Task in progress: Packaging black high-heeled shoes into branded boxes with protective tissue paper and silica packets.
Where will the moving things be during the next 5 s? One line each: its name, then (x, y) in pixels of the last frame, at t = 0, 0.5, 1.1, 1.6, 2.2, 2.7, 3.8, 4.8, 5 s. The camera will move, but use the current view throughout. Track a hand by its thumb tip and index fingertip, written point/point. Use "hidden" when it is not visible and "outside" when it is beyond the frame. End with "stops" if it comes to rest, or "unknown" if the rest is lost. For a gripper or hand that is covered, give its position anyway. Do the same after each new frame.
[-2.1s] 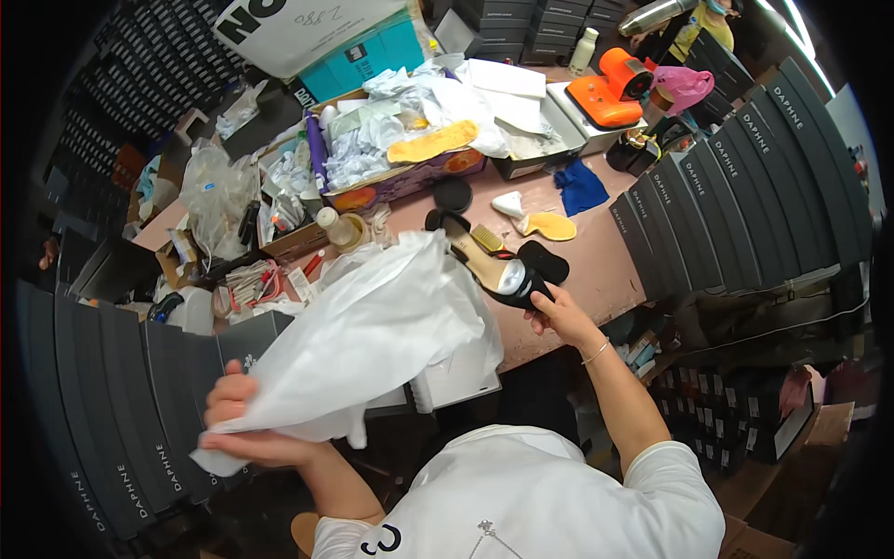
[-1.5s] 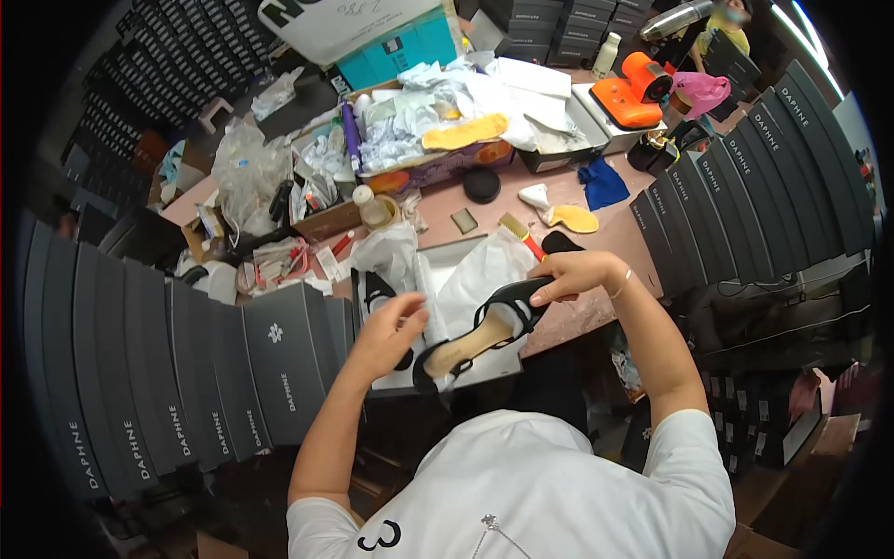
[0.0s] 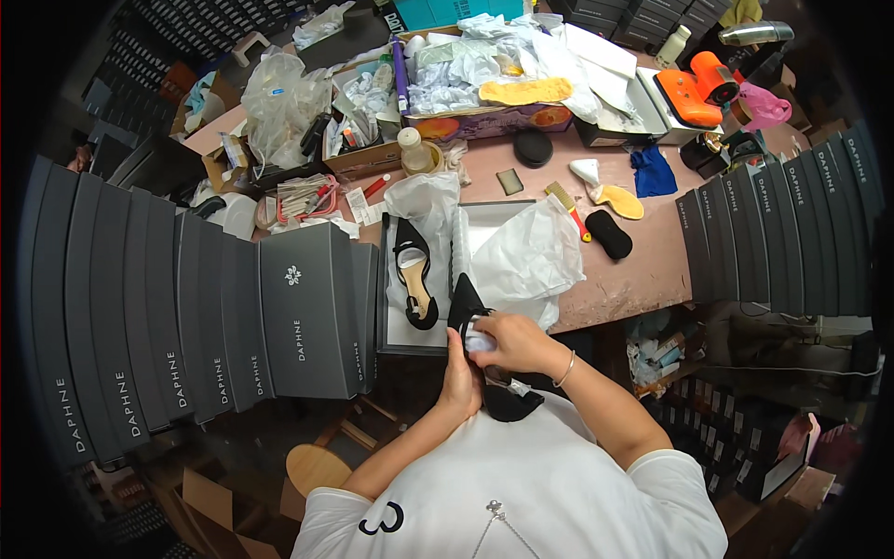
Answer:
black high-heeled shoe: (485, 352) (462, 339) (462, 332) (450, 334) (450, 316) (447, 322) (483, 325) (522, 286) (500, 316)
black high-heeled shoe: (413, 274) (413, 274) (413, 274) (413, 274) (413, 274) (413, 274) (413, 274) (429, 306) (442, 326)
clear plastic toe insert: (479, 340) (488, 265) (488, 265) (488, 265) (488, 265) (482, 255) (472, 299) hidden hidden
white paper toe insert: hidden (451, 315) (472, 287) (489, 265) (450, 313) (440, 305) (469, 292) hidden hidden
left hand: (443, 328)/(482, 325) (424, 315)/(469, 312) (418, 310)/(454, 304) (413, 318)/(461, 325) (436, 306)/(461, 300) (422, 305)/(461, 308) (465, 315)/(486, 321) (432, 327)/(450, 313) (445, 341)/(463, 324)
right hand: (479, 352)/(483, 328) (475, 319)/(472, 310) (426, 325)/(434, 314) (489, 273)/(485, 279) (459, 308)/(465, 307) (490, 256)/(489, 247) (478, 298)/(478, 260) (544, 347)/(515, 301) (530, 358)/(492, 326)

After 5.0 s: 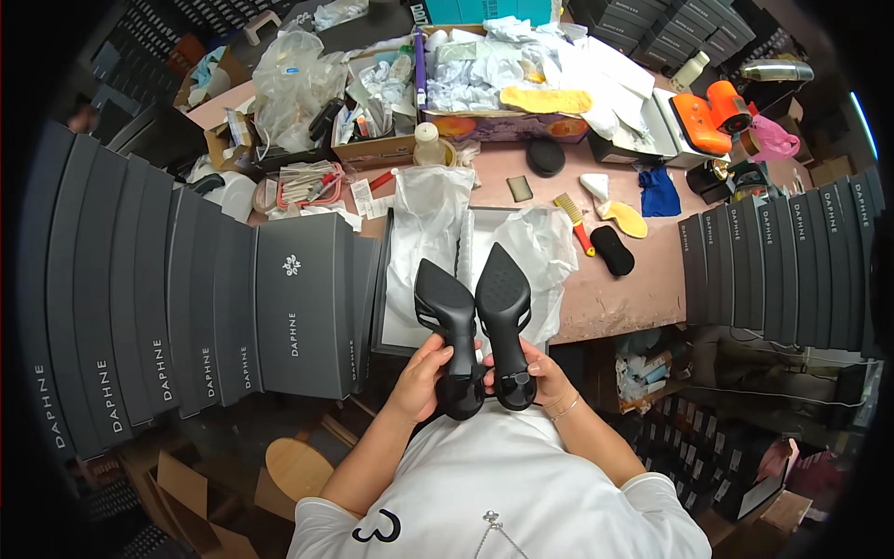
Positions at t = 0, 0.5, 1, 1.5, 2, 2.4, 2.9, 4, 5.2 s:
black high-heeled shoe: (504, 324) (511, 322) (513, 311) (490, 299) (469, 227) (467, 238) (459, 268) (639, 326) (521, 328)
black high-heeled shoe: (450, 333) (469, 326) (471, 317) (436, 256) stops
white translucent shoe bag: (531, 261) (531, 261) (531, 261) (531, 261) (531, 261) (531, 261) (531, 261) (582, 175) (543, 264)
black oval sponge: (612, 252) (612, 252) (612, 252) (612, 252) (606, 240) (557, 283) (595, 286) stops
left hand: (449, 347)/(467, 331) (462, 335)/(477, 323) (462, 332)/(478, 316) (479, 311)/(485, 300) (488, 218)/(493, 217) (477, 234)/(498, 234) (459, 275)/(473, 272) (575, 279)/(548, 270) (478, 372)/(523, 329)
right hand: (533, 369)/(495, 334) (538, 347)/(498, 325) (540, 345)/(501, 319) (520, 314)/(488, 299) (606, 258)/(614, 237) (570, 304)/(565, 283) (562, 279)/(565, 253) (664, 370)/(617, 349) (524, 358)/(515, 311)

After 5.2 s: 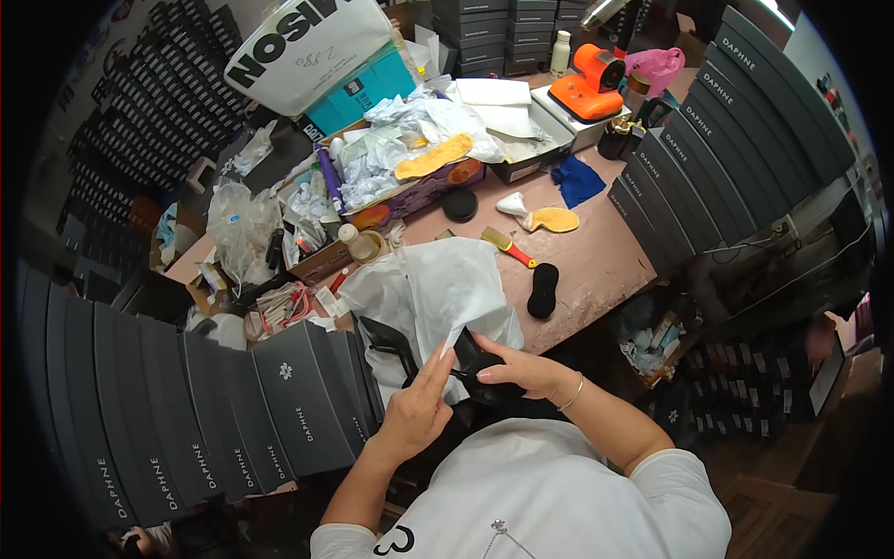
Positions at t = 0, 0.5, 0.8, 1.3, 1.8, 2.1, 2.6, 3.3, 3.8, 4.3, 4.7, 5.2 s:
black high-heeled shoe: (472, 352) (537, 303) (603, 254) (550, 255) stops
black high-heeled shoe: (393, 347) (393, 347) (393, 347) (374, 355) (487, 331) (470, 312) (446, 371) (478, 358) (470, 324) (326, 321) (585, 312) (473, 310)
white translucent shoe bag: (447, 293) (537, 298) (604, 265) (547, 262) stops
white translucent shoe bag: (374, 293) (374, 293) (374, 293) (374, 293) (374, 293) (374, 293) (400, 289) (440, 314) (474, 337) (351, 321) (572, 330) (469, 330)
white foam liner sheet: (456, 323) (456, 323) (456, 323) (456, 323) (456, 323) (456, 323) (456, 323) (456, 323) (456, 323) (456, 323) (456, 323) (436, 306)
left hand: (442, 399)/(454, 350) (562, 417)/(592, 393) (526, 379)/(527, 345) (403, 376)/(410, 376) (347, 285)/(348, 279) (349, 281)/(333, 267) (376, 331)/(361, 345) (432, 367)/(445, 334) (522, 459)/(538, 429) (368, 361)/(347, 346) (465, 356)/(466, 344) (421, 308)/(422, 300)
right hand: (476, 373)/(467, 342) (542, 313)/(528, 300) (585, 277)/(579, 275) (453, 377)/(435, 348) (512, 390)/(500, 342) (516, 369)/(481, 327) (527, 427)/(455, 376) (542, 360)/(487, 368) (445, 330)/(450, 292) (473, 361)/(430, 367) (578, 326)/(570, 310) (469, 359)/(467, 334)

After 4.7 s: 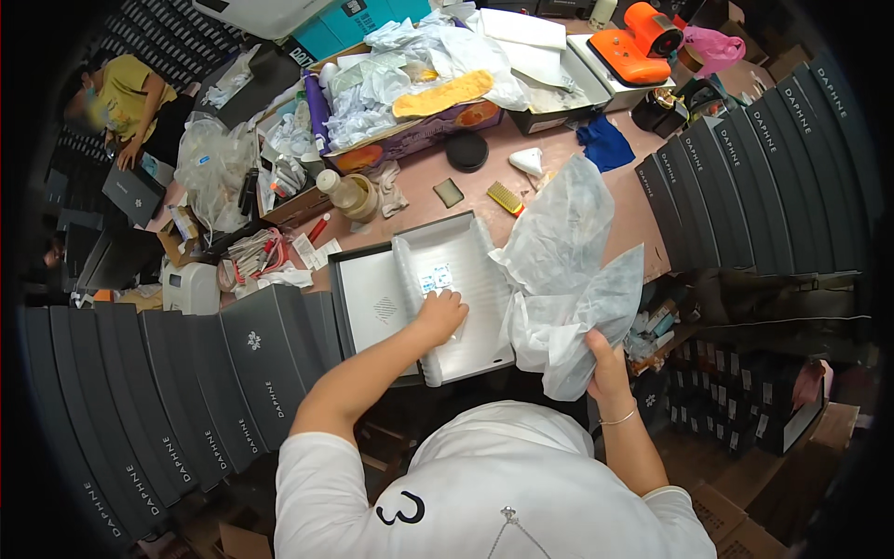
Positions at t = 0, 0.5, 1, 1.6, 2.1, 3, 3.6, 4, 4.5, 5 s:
black high-heeled shoe: (562, 226) (562, 226) (562, 226) (562, 226) (562, 226) (467, 321) (470, 292) (468, 291) (458, 285) hidden
black high-heeled shoe: (601, 319) (470, 283) (451, 306) (483, 273) hidden hidden hidden hidden hidden hidden
white translucent shoe bag: (557, 231) (557, 231) (557, 231) (557, 231) (557, 231) (464, 340) (470, 296) (467, 297) (453, 287) hidden
white translucent shoe bag: (580, 328) (463, 300) (458, 307) (481, 278) hidden hidden hidden hidden hidden hidden
white foam liner sheet: (455, 296) (428, 278) (469, 296) (415, 331) (474, 325) (485, 359) (485, 359) (485, 359) (448, 287) (441, 301)
white paper product tag: (450, 310) (459, 287) (467, 267) hidden hidden hidden hidden hidden hidden hidden
left hand: (454, 324)/(458, 310) (411, 271)/(414, 261) (428, 362)/(440, 369) (426, 370)/(421, 370) (455, 343)/(443, 325) (446, 357)/(434, 305) (495, 286)/(464, 267) (489, 289)/(455, 270) (487, 299)/(455, 274) (426, 348)/(414, 337)
right hand: (589, 334)/(582, 306) (460, 339)/(461, 306) (451, 337)/(465, 313) (470, 297)/(474, 286) (505, 274)/(504, 252) (503, 399)/(474, 386) (511, 308)/(513, 316) (528, 307)/(531, 301) (521, 342)/(516, 327) (445, 343)/(431, 281)

